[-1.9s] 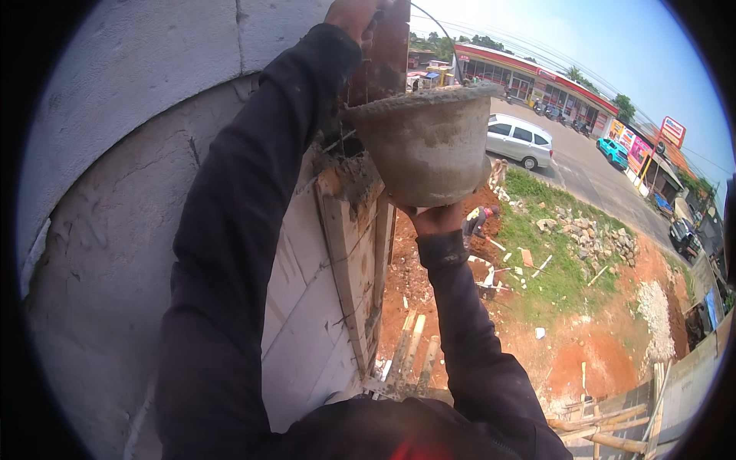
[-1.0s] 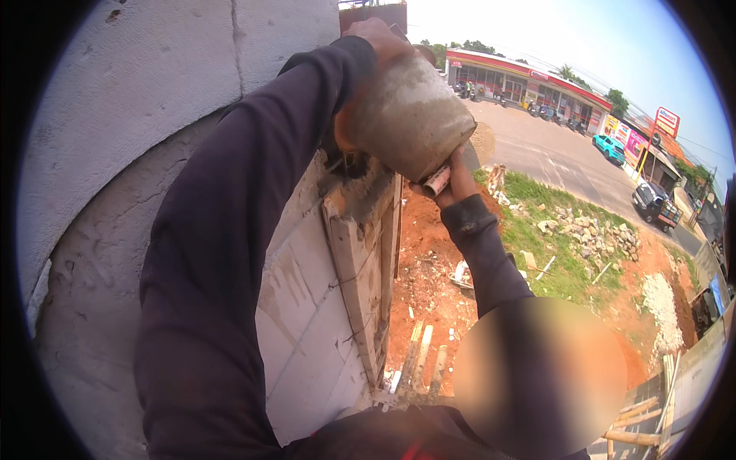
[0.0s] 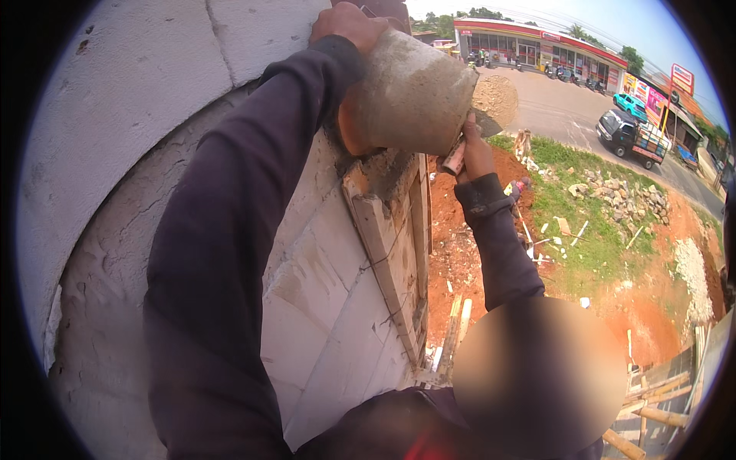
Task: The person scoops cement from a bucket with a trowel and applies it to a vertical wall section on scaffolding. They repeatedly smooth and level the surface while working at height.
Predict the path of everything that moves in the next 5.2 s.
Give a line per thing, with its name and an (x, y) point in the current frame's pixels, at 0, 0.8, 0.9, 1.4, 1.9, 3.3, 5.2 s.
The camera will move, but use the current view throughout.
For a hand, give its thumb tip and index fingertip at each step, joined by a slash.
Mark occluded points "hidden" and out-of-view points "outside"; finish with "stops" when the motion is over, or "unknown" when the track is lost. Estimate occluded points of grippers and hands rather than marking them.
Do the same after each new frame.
cement-coated bucket: (408, 94) (406, 82) (408, 80) (406, 80) (395, 87) (376, 84) hidden
round-bladed trowel: (478, 124) (498, 99) (503, 100) (513, 106) (534, 131) (490, 108) (501, 140)
left hand: (390, 18)/(359, 20) (367, 3)/(361, 12) (365, 1)/(361, 12) (359, 0)/(356, 5) (358, 8)/(351, 13) (351, 9)/(344, 9) unknown
right hand: (477, 112)/(453, 124) (469, 103)/(457, 111) (471, 102)/(460, 108) (473, 105)/(470, 101) (487, 137)/(477, 143) (468, 135)/(464, 147) (468, 139)/(463, 150)

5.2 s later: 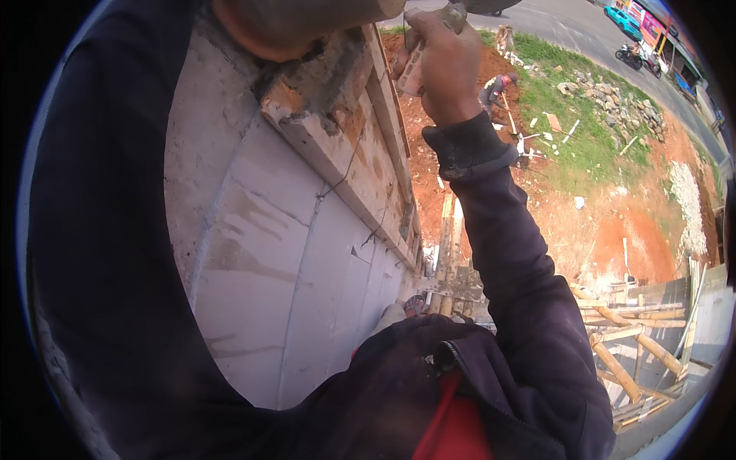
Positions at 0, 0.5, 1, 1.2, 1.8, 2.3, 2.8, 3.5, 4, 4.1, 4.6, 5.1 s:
cement-coated bucket: hidden hidden hidden (310, 0) outside outside outside outside outside outside outside outside
round-bladed trowel: (458, 14) (451, 15) (451, 10) outside outside outside outside outside outside outside (448, 1) outside
right hand: (410, 17)/(406, 31) (403, 17)/(397, 29) (399, 24)/(395, 36) (398, 2)/(386, 10) (414, 20)/(415, 36) (408, 20)/(411, 35) (407, 26)/(408, 36) (436, 3)/(441, 14) (423, 8)/(427, 20) (428, 6)/(431, 17) (418, 24)/(418, 36) outside

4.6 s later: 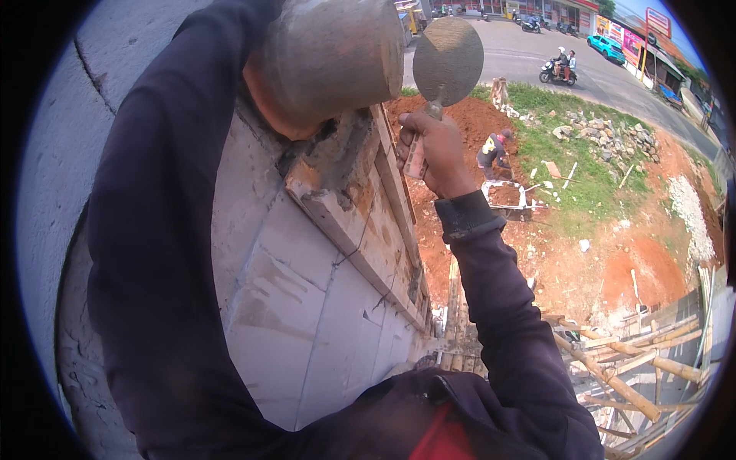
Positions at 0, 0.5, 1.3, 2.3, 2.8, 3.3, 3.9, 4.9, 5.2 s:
cement-coated bucket: (327, 63) (326, 53) (330, 54) (329, 51) (327, 50) (327, 49) (355, 50) (527, 180) (556, 186)
round-bladed trowel: (443, 80) (436, 48) (447, 47) (451, 47) (445, 39) (456, 43) (457, 86) hidden hidden
left hand: outside outside outside outside outside outside outside (560, 137)/(566, 133) (588, 321)/(592, 286)
right hand: (418, 105)/(419, 116) (401, 54)/(382, 66) (401, 60)/(395, 60) (399, 59)/(396, 57) (397, 56)/(393, 55) (398, 56)/(394, 54) (410, 94)/(411, 75) (524, 202)/(499, 178) (551, 228)/(533, 207)

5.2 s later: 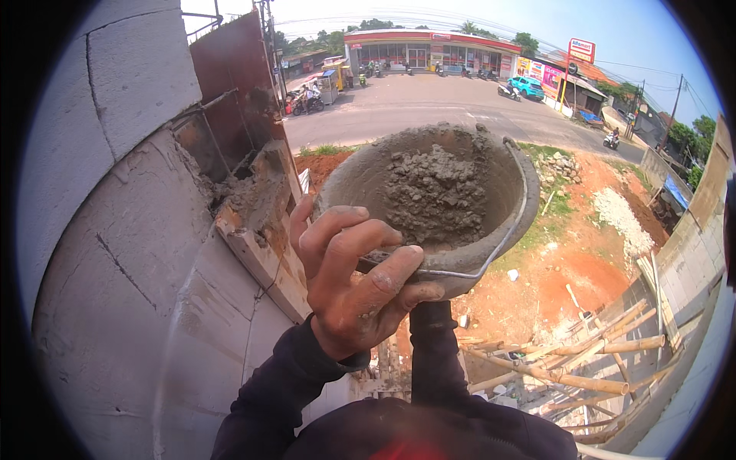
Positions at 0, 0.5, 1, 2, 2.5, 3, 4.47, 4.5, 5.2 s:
cement-coated bucket: (428, 209) (417, 255) (367, 310) (366, 320) (377, 317) (375, 325) (387, 332) (387, 332) (385, 326)
round-bladed trowel: hidden (507, 249) (452, 216) (270, 178) (277, 127) (268, 144) (257, 119) (254, 118) (245, 131)
left hand: (426, 279)/(410, 248) (365, 297)/(390, 281) (355, 356)/(359, 346) (361, 364)/(361, 354) (365, 348)/(372, 342) (369, 367)/(367, 355) (379, 366)/(381, 359) (380, 366)/(383, 359) (377, 364)/(377, 355)
right hand: (446, 251)/(428, 237) (454, 275)/(438, 260) (446, 259)/(458, 264) (296, 190)/(305, 182) (310, 138)/(317, 128) (302, 145)/(304, 139) (284, 113)/(286, 114) (279, 111)/(281, 112) (256, 113)/(261, 115)

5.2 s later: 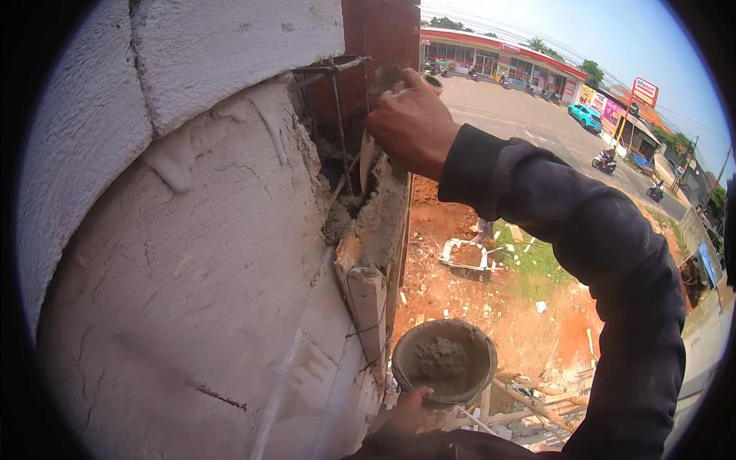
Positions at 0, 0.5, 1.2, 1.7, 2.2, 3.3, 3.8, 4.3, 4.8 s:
cement-coated bucket: (444, 362) (451, 362) (478, 327) (494, 318) (485, 363) (459, 318) (466, 326) (491, 313) (481, 300)
round-bladed trowel: (371, 144) (493, 291) (507, 303) (517, 317) (475, 369) (334, 158) (471, 219) (486, 307) (505, 292)
left hand: (428, 398)/(428, 388) (435, 394)/(429, 379) (454, 369)/(445, 345) (467, 362)/(460, 344) (453, 387)/(453, 367) (436, 343)/(434, 322) (442, 357)/(437, 333) (454, 353)/(450, 331) (462, 348)/(441, 319)
right hand: (393, 125)/(398, 130) (525, 315)/(534, 310) (509, 345)/(514, 338) (516, 333)/(524, 337) (484, 375)/(480, 389) (353, 160)/(353, 155) (506, 267)/(508, 255) (501, 349)/(503, 338) (508, 331)/(510, 325)

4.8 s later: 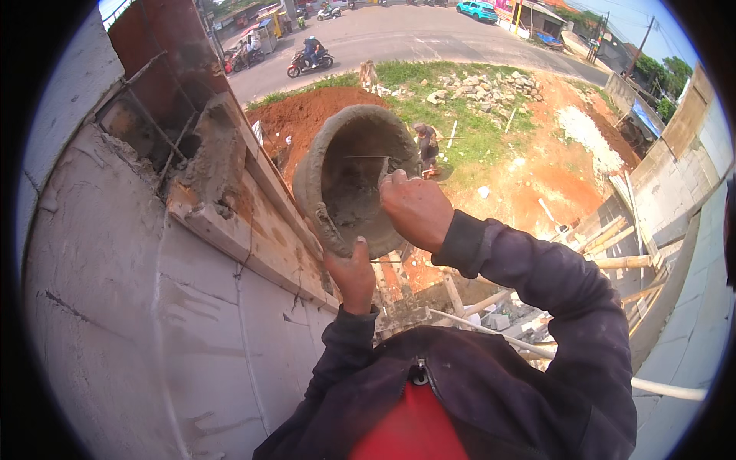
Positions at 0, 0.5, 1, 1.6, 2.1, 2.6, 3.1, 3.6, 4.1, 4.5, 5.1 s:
cement-coated bucket: (357, 182) (349, 158) (396, 216) (356, 199) (346, 204) (333, 191) (368, 178) (369, 170) (395, 184) (361, 121) (382, 193)
round-bladed trowel: (373, 161) (385, 101) (400, 237) (359, 179) (169, 117) (295, 101) (351, 169) (373, 156) (421, 174) (419, 87) (382, 219)
left hand: (359, 238)/(325, 217) (368, 226)/(314, 201) (374, 256)/(355, 230) (336, 225)/(335, 214) (327, 219)/(329, 209) (318, 233)/(310, 216) (331, 220)/(328, 205) (351, 213)/(324, 188) (361, 230)/(336, 191) (347, 197)/(313, 168) (359, 228)/(351, 213)
right hand: (396, 200)/(397, 194) (406, 157)/(411, 153) (414, 239)/(423, 252) (383, 166)/(387, 182) (193, 109)/(190, 103) (341, 135)/(339, 120) (400, 191)/(385, 179) (407, 198)/(397, 180) (428, 186)/(429, 175) (448, 152)/(445, 120) (406, 212)/(403, 224)

